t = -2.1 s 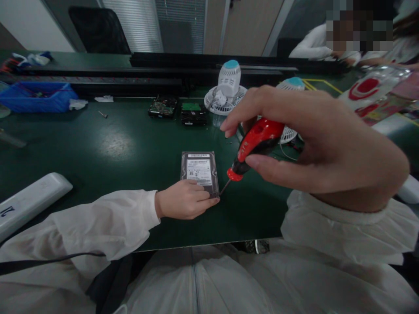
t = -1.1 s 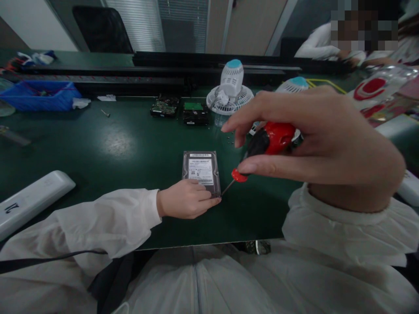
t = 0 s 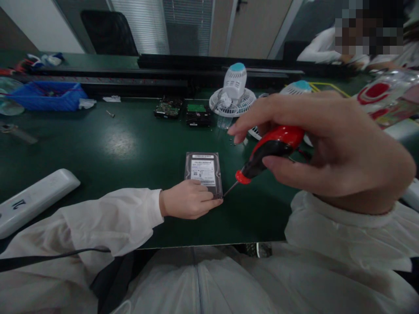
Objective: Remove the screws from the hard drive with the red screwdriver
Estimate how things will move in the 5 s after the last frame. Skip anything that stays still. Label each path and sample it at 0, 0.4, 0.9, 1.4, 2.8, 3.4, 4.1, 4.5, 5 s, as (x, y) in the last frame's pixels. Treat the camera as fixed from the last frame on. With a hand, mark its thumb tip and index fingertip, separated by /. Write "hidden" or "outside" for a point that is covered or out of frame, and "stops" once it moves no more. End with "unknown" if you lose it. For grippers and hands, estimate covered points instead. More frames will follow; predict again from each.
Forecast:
red and black screwdriver: (264, 154) (261, 149) (264, 154) (262, 154) (260, 154) (253, 151) (261, 153) (260, 151) (260, 148)
right hand: (257, 154)/(235, 138) (248, 152)/(235, 132) (256, 160)/(234, 148) (252, 161)/(236, 143) (250, 158)/(236, 147) (246, 159)/(239, 145) (249, 160)/(237, 143) (248, 159)/(238, 143) (244, 153)/(239, 138)

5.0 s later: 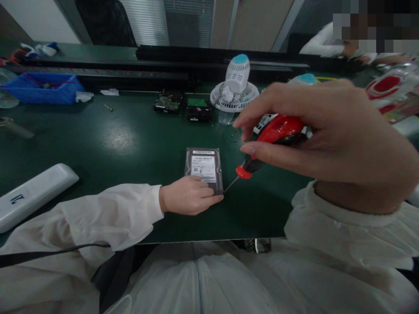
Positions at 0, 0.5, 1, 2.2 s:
red and black screwdriver: (265, 142) (266, 146) (254, 148) (295, 125)
right hand: (248, 148)/(243, 132) (252, 153)/(241, 140) (252, 162)/(238, 147) (279, 127)/(287, 120)

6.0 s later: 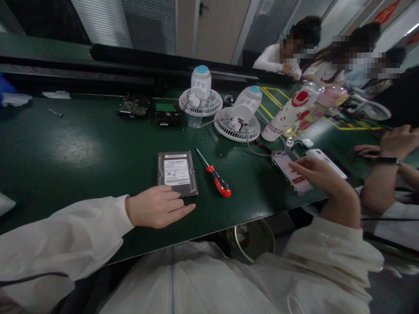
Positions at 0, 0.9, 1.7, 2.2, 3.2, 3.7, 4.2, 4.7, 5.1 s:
left hand: (184, 209)/(194, 206) (162, 200)/(167, 195) (163, 194)/(167, 193) (163, 194)/(167, 191) (172, 204)/(177, 199) (171, 191)/(172, 193) (172, 196)/(173, 198) (170, 194)/(166, 199) (161, 190)/(158, 196)
right hand: (289, 161)/(291, 159) (235, 157)/(235, 153) (218, 158)/(217, 152) unknown

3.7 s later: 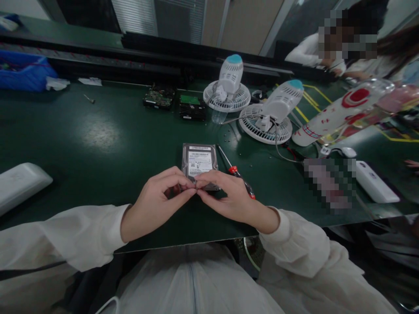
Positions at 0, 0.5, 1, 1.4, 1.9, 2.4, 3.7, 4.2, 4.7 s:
left hand: (193, 189)/(194, 191) (193, 194)/(193, 197) (191, 192)/(187, 196) (181, 186)/(178, 192) (181, 188)/(178, 193) (181, 189)/(179, 194) (181, 190)/(179, 192) (180, 186)/(178, 190) (181, 197)/(180, 187)
right hand: (199, 191)/(195, 183) (198, 197)/(189, 191) (199, 195)/(193, 192) (212, 177)/(210, 174) (213, 178)/(209, 176) (214, 179)/(210, 176) (230, 161)/(235, 162) (229, 175)/(243, 174) (239, 180)/(251, 182)

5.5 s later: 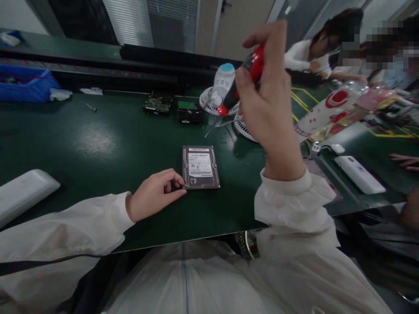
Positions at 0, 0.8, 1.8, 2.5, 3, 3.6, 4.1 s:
red and black screwdriver: (237, 86) (225, 102) (217, 99) (189, 122) (186, 123) (182, 125) (173, 119)
right hand: (246, 76)/(246, 44) (212, 81)/(232, 84) (203, 106)/(213, 79) (183, 138)/(188, 108) (181, 141)/(188, 110) (190, 120)/(199, 121) (199, 126)/(173, 96)

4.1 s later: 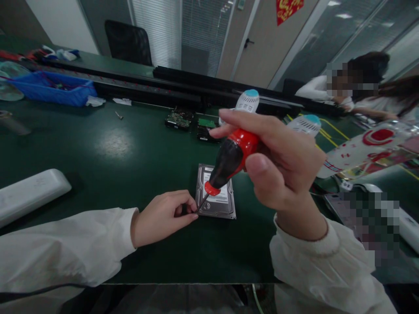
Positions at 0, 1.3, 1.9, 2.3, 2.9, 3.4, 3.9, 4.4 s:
red and black screwdriver: (228, 160) (225, 162) (225, 165) (230, 169) (233, 173) (227, 168) (223, 173) (235, 179)
right hand: (241, 161)/(217, 123) (230, 162)/(218, 115) (239, 162)/(214, 119) (235, 166)/(210, 125) (239, 167)/(207, 125) (242, 163)/(201, 123) (234, 171)/(199, 127) (241, 175)/(211, 134)

